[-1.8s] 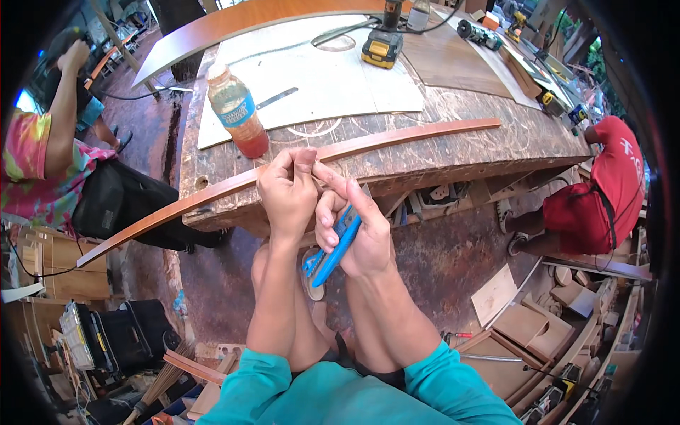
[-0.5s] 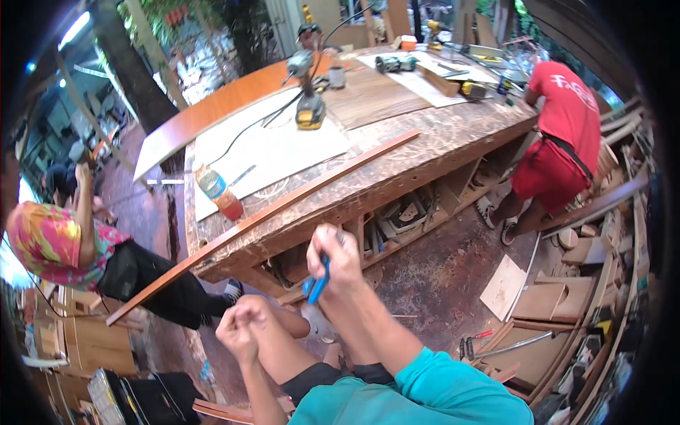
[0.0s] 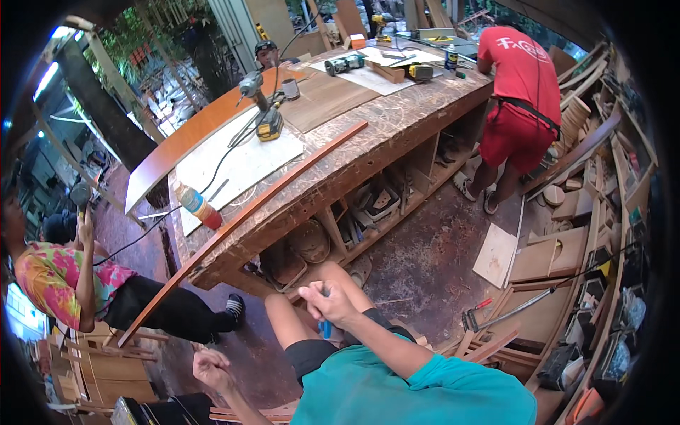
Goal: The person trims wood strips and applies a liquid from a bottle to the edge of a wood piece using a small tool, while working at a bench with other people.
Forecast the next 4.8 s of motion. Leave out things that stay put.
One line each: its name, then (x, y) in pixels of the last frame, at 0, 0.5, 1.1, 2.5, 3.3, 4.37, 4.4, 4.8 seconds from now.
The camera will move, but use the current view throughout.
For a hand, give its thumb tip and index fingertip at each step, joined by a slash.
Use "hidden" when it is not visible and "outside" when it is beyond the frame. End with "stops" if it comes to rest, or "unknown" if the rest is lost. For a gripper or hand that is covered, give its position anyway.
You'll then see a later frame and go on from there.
blue utility knife: (325, 317) (304, 242) (294, 199) (400, 137) (361, 162) (345, 178) (339, 180) (276, 178)
left hand: (196, 356)/(214, 362) (207, 266)/(207, 254) (249, 246)/(249, 250) (402, 424)/(410, 421) (325, 398)/(328, 398) (292, 376)/(294, 374) (293, 376)/(295, 374) (294, 385)/(300, 384)
right hand: (302, 287)/(316, 303) (290, 214)/(294, 222) (281, 168)/(284, 175) (378, 131)/(377, 132) (331, 141)/(330, 146) (308, 170)/(312, 173) (303, 174)/(308, 177) (264, 186)/(249, 175)

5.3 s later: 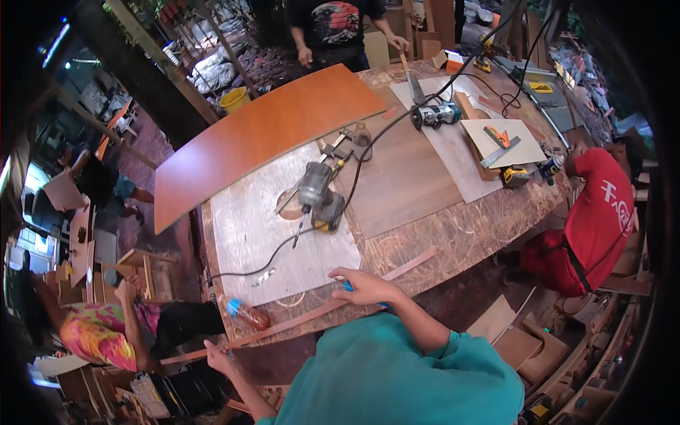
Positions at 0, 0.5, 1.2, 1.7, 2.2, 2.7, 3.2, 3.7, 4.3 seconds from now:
blue utility knife: (356, 290) (412, 274) (353, 305) (335, 310) (325, 306) (326, 315) (329, 316) stops
left hand: (206, 338)/(220, 347) (281, 267)/(282, 261) (316, 304)/(313, 302) (308, 306)/(308, 301) (299, 306)/(300, 303) (304, 297)/(307, 294) (307, 306)/(306, 301) (320, 303)/(319, 296) (324, 291)/(321, 290)
right hand: (336, 293)/(332, 271) (401, 271)/(406, 244) (329, 298)/(332, 277) (323, 308)/(323, 298) (317, 301)/(318, 293) (308, 313)/(308, 294) (308, 316)/(315, 311) (314, 301)/(320, 305) (321, 300)/(319, 297)

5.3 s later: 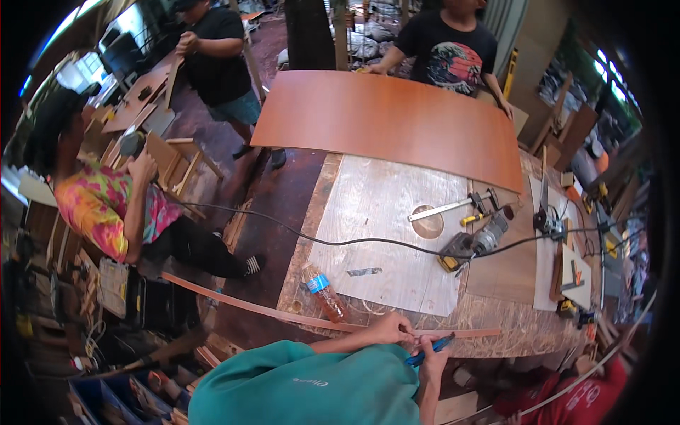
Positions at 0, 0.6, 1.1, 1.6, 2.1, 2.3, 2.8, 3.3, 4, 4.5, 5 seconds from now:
blue utility knife: (430, 350) (407, 335) (413, 342) (443, 350) (494, 336) (517, 339) (497, 331) (479, 318) (469, 329) (457, 341) (469, 348)
long orange-brown wood strip: (590, 372) (590, 372) (590, 372) (590, 372) (590, 372) (530, 339) (494, 320) (451, 297) (428, 309) (407, 336) (399, 374)
left hand: (413, 338)/(411, 332) (390, 325)/(389, 328) (399, 325)/(402, 326) (426, 332)/(420, 340) (460, 323)/(458, 320) (464, 321)/(467, 320) (471, 312)/(469, 308) (436, 307)/(434, 304) (394, 297)/(390, 296) (341, 308)/(359, 307) (286, 352)/(310, 347)
right hand: (425, 335)/(428, 338) (393, 327)/(395, 325) (401, 332)/(403, 327) (432, 337)/(434, 331) (485, 328)/(491, 304) (507, 335)/(512, 311) (499, 336)/(501, 316) (479, 324)/(481, 306) (468, 333)/(464, 321) (453, 344)/(451, 328) (464, 362)/(470, 350)

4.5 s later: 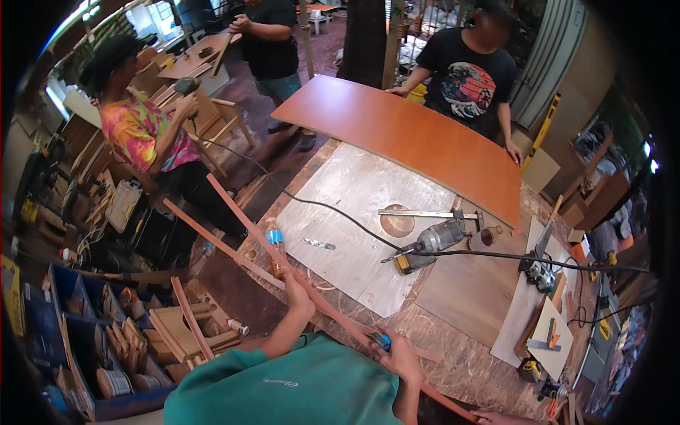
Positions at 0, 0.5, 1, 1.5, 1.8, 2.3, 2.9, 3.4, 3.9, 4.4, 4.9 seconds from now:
blue utility knife: (382, 342) (396, 357) (382, 362) (395, 351) (393, 353) (390, 349) (395, 352) (386, 364) (404, 367) (454, 400) (470, 390)
long orange-brown wood strip: (324, 306) (298, 334) (298, 328) (318, 324) (314, 326) (316, 317) (334, 325) (354, 333) (374, 341) (401, 350) (407, 353)
left hand: (284, 264)/(303, 271) (225, 283)/(246, 288) (223, 277)/(243, 279) (263, 281)/(269, 286) (264, 287)/(268, 298) (259, 279)/(264, 285) (261, 285)/(262, 292) (261, 290)/(260, 288) (286, 289)/(282, 279) (348, 330)/(348, 328) (352, 337)/(353, 334)
right hand: (377, 343)/(382, 326) (383, 368)/(398, 360) (370, 375)/(384, 367) (386, 361)/(397, 352) (384, 362)/(396, 355) (383, 351)/(390, 342) (394, 351)/(398, 340) (378, 357)/(386, 356) (404, 361)/(403, 362) (476, 382)/(468, 384) (480, 374)/(475, 376)

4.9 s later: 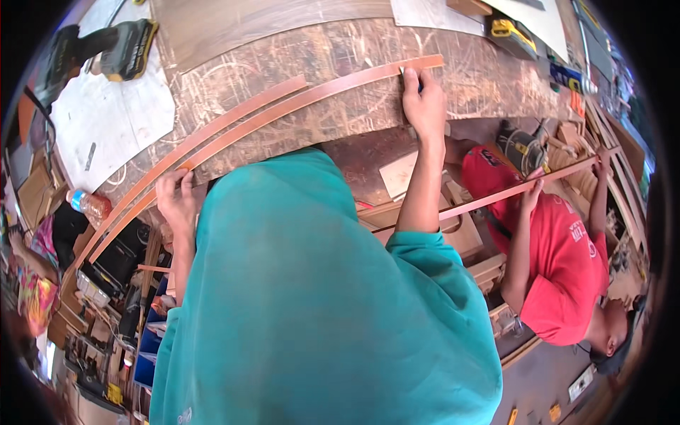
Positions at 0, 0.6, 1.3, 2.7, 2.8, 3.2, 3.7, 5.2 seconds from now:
blue utility knife: (416, 98) (320, 122) (221, 165) (238, 78) (241, 82) (230, 40) (234, 30) (234, 30)
long orange-brown wood strip: (170, 159) (170, 159) (164, 169) (174, 166) (174, 166) (174, 166) (132, 203) (146, 210)
long orange-brown wood strip: (234, 134) (198, 156) (147, 202) (208, 158) (208, 158) (208, 158) (171, 174) (175, 215)
left hand: (186, 173)/(183, 170) (179, 179)/(173, 176) (143, 200)/(135, 196) (163, 145)/(169, 143) (163, 142)/(170, 143) (175, 151)/(172, 125) (172, 165)/(161, 139) (127, 230)/(135, 222)
right hand: (410, 66)/(409, 71) (306, 100)/(314, 103) (210, 165)/(184, 131) (194, 104)/(189, 85) (198, 108)/(191, 87) (217, 52)/(240, 33) (227, 145)/(223, 109) (268, 155)/(265, 136)

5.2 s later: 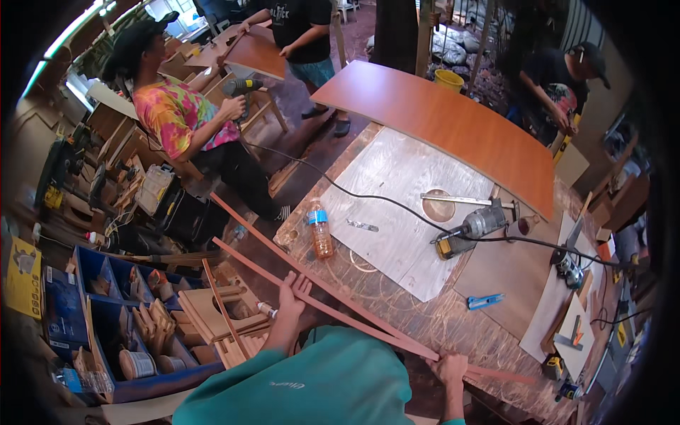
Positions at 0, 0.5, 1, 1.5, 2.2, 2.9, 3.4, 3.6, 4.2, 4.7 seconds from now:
long orange-brown wood strip: (335, 292) (343, 302) (341, 315) (411, 241) (499, 232) (491, 212) (483, 200) (437, 220) (332, 297) (339, 282)
long orange-brown wood strip: (356, 324) (362, 333) (367, 341) (414, 291) (481, 271) (476, 258) (472, 249) (434, 267) (351, 329) (357, 304)
left hand: (292, 267)/(294, 270) (285, 276)/(311, 275) (289, 269)/(303, 277) (399, 197)/(425, 210) (503, 206)/(498, 214) (494, 191)/(490, 199) (480, 181)/(476, 189) (444, 194)/(449, 199) (353, 316)/(361, 306) (338, 282)/(339, 290)
right hand: (428, 357)/(437, 349) (441, 367)/(448, 360) (435, 385)/(447, 374) (405, 400)/(415, 392) (383, 394)/(378, 395) (387, 390)/(386, 389) (394, 385)/(395, 386) (413, 391)/(423, 386) (463, 396)/(472, 391) (446, 372)/(464, 356)

